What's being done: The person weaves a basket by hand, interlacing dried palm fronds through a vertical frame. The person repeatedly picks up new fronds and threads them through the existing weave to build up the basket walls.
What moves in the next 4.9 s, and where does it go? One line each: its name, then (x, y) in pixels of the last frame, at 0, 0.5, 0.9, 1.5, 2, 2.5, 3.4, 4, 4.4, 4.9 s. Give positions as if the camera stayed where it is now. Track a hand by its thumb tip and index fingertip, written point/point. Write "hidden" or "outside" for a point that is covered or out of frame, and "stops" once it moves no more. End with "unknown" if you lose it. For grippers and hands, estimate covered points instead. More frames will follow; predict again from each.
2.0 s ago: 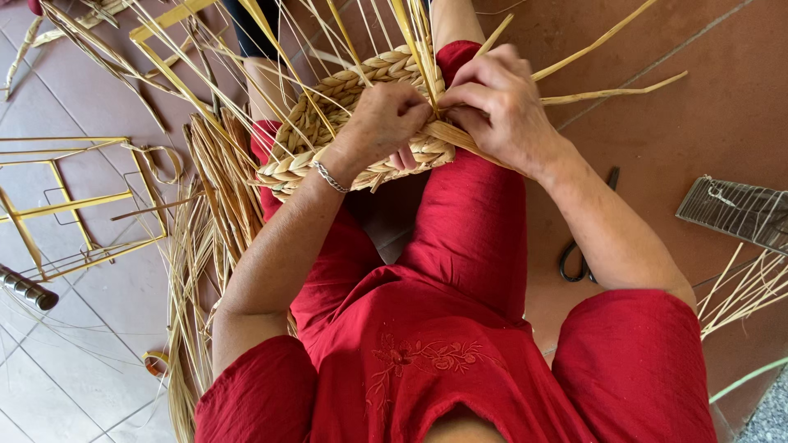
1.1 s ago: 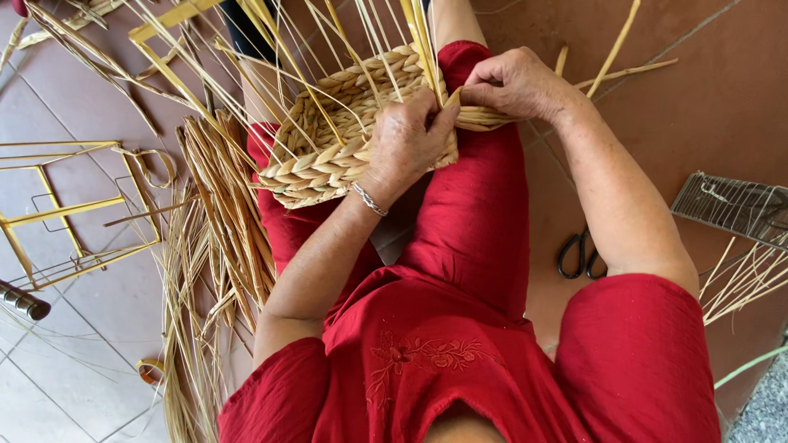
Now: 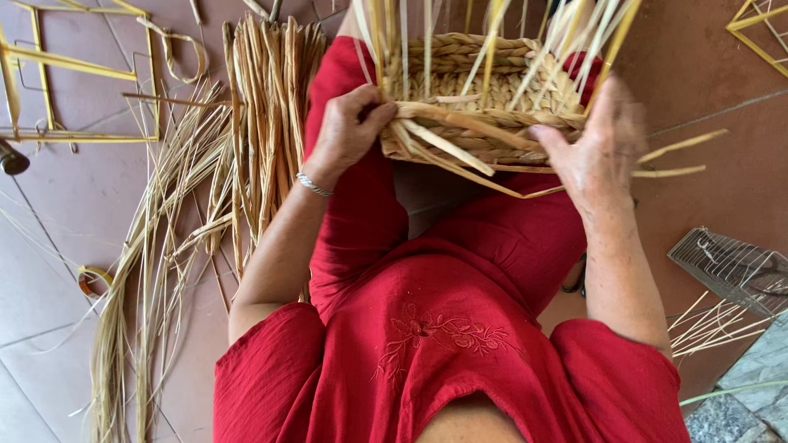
woven basket on yellow wire frame: (480, 101) (467, 95) (457, 96) (465, 92) (474, 92) (477, 92) (457, 90) (468, 89) (472, 88) (480, 91)
left hand: (392, 104)/(384, 108) (391, 93)/(397, 75) (406, 114)/(403, 97) (396, 108)/(391, 101) (410, 81)/(409, 67) (421, 90)/(424, 80) (416, 123)/(422, 100) (416, 108)/(419, 85) (418, 98)/(412, 97) (430, 90)/(447, 70)
right hand: (535, 128)/(606, 73) (446, 96)/(450, 91) (422, 78)/(427, 74) (437, 106)/(468, 96) (483, 138)/(502, 143) (403, 187)/(407, 162) (459, 94)/(463, 85) (475, 99)/(477, 84) (449, 106)/(478, 105) (461, 147)/(468, 123)

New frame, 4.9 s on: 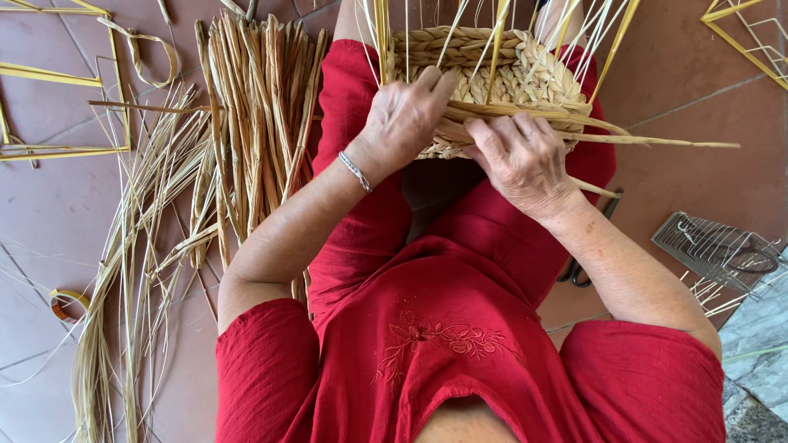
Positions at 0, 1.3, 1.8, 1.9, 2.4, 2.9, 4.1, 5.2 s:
woven basket on yellow wire frame: (484, 92) (484, 86) (483, 85) (486, 87) (481, 83) (484, 86) (493, 89) (499, 87)
left hand: (430, 92)/(448, 70) (454, 110)/(447, 104) (462, 85)/(447, 47) (472, 88)/(473, 74) (471, 117)/(478, 92) (475, 90)/(471, 71) (498, 87)/(486, 96) (517, 75)/(524, 71)
right hand: (467, 150)/(476, 126) (481, 101)/(517, 105) (494, 143)/(522, 117) (502, 137)/(520, 121) (513, 104)/(526, 96) (534, 28)/(529, 33) (527, 87)/(516, 94) (566, 137)/(587, 137)

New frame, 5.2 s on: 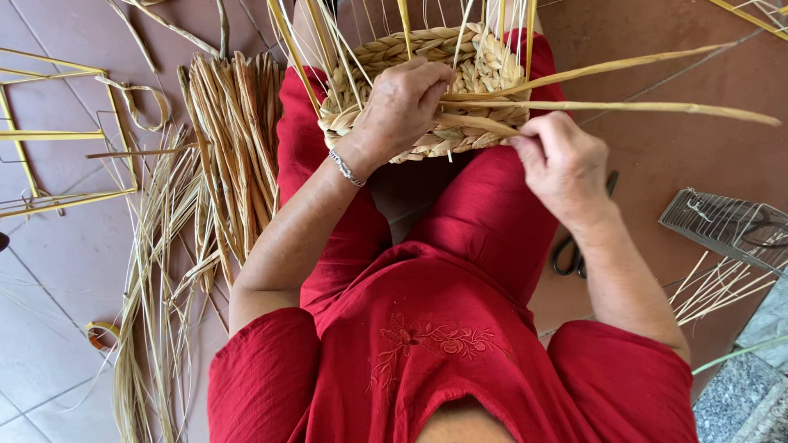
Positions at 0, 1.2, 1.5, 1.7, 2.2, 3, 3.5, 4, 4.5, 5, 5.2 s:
woven basket on yellow wire frame: (431, 92) (430, 87) (417, 93) (421, 101) (399, 103) (396, 103) (428, 96) (414, 94) (422, 94) (418, 93) (421, 87)
single dried palm frond: hidden hidden hidden hidden hidden (485, 181) (535, 93) (578, 78) (660, 134) (576, 82) (588, 76)
left hand: (446, 78)/(453, 73) (443, 93)/(430, 88) (436, 88)/(414, 40) (282, 109)/(265, 96) (238, 128)/(236, 129) (349, 155)/(346, 139) (436, 100)/(431, 90) (429, 131)/(425, 131) (439, 87)/(430, 41) (469, 80)/(472, 77) (449, 105)/(477, 73)
right hand: (508, 131)/(526, 129) (467, 92)/(499, 87) (518, 97)/(549, 101) (535, 103)/(550, 106) (517, 101)/(533, 89) (689, 94)/(642, 104) (565, 121)/(574, 123) (447, 104)/(478, 100) (522, 103)/(545, 92) (486, 126)/(498, 124) (503, 111)/(525, 105)

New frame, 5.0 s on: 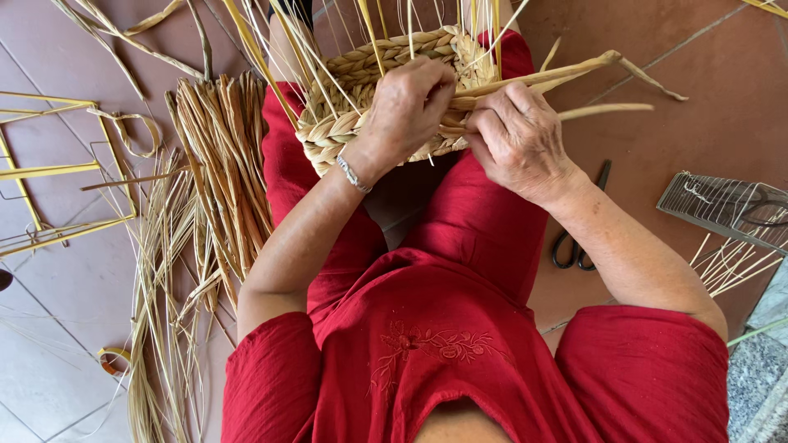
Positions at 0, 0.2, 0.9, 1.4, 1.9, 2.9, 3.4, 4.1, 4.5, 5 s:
woven basket on yellow wire frame: (396, 98) (398, 93) (395, 97) (394, 95) (398, 95) (402, 95) (401, 95) (415, 95) stops
single dried palm frond: (554, 74) (563, 67) (612, 82) (598, 103) (596, 102) hidden hidden hidden hidden hidden
left hand: (446, 80)/(450, 77) (428, 108)/(453, 74) (444, 107)/(436, 98) (424, 80)/(433, 61) (430, 78)/(425, 20) (478, 78)/(476, 65) (471, 76)/(463, 69) (488, 105)/(493, 72) (481, 65)/(462, 39) (494, 71)/(491, 76)
right hand: (468, 125)/(478, 123) (481, 109)/(503, 102) (479, 87)/(494, 74) (534, 92)/(533, 83) (502, 122)/(512, 112) (518, 68)/(524, 57) (497, 99)/(521, 95) (559, 81)/(559, 64) (534, 34)/(534, 16) (520, 26)/(506, 19)

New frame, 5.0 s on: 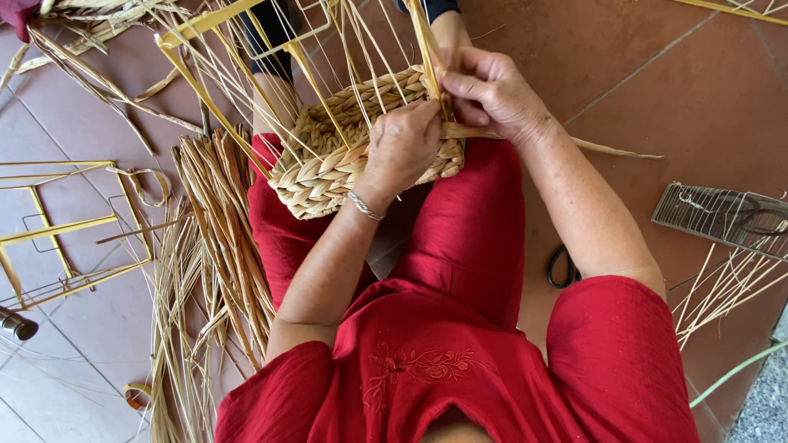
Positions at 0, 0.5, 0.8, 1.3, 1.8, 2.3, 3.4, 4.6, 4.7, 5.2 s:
woven basket on yellow wire frame: (366, 140) (368, 137) (369, 140) (369, 139) (336, 137) (359, 137) (312, 161) (336, 148) (341, 144) (322, 151)
left hand: (437, 111)/(435, 115) (456, 93)/(432, 117) (454, 104)/(438, 118) (457, 89)/(437, 115) (380, 86)/(370, 112) (261, 137)/(263, 145) (293, 191)/(283, 168) (293, 169)/(280, 149) (298, 165)/(293, 144) (299, 196)/(298, 162)
right hand: (447, 72)/(435, 66) (501, 52)/(485, 78) (522, 67)/(505, 70) (484, 73)/(491, 71) (466, 92)/(474, 99) (420, 129)/(461, 117) (290, 145)/(289, 149) (321, 195)/(337, 182) (318, 222)/(330, 195) (302, 168)/(298, 166)

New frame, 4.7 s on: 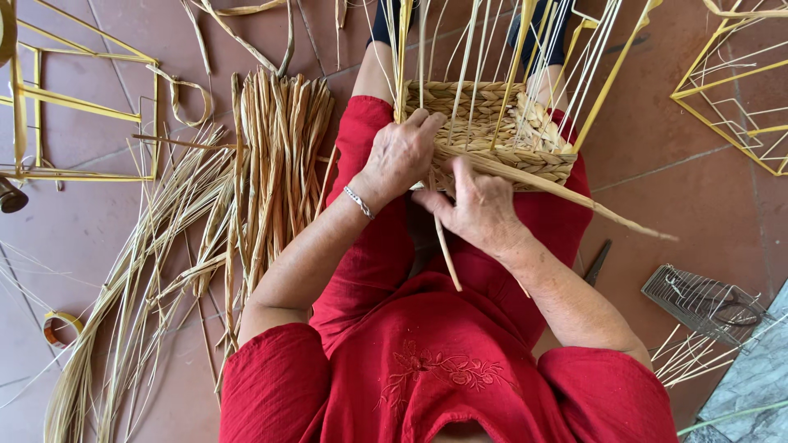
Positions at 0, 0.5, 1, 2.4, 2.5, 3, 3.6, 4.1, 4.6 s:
left hand: (429, 137)/(438, 117) (435, 164)/(451, 133) (445, 151)/(454, 128) (453, 125)/(457, 108) (456, 127)/(465, 112) (481, 169)/(467, 152) (469, 157)/(474, 148) (472, 131)/(466, 95) (465, 146)/(491, 126)
right hand: (427, 196)/(450, 175) (458, 140)/(458, 137) (466, 149)/(467, 157) (482, 187)/(509, 179) (486, 199)/(509, 188) (509, 137)/(522, 142) (482, 141)/(511, 136) (517, 143)/(530, 150) (517, 169)/(516, 153)

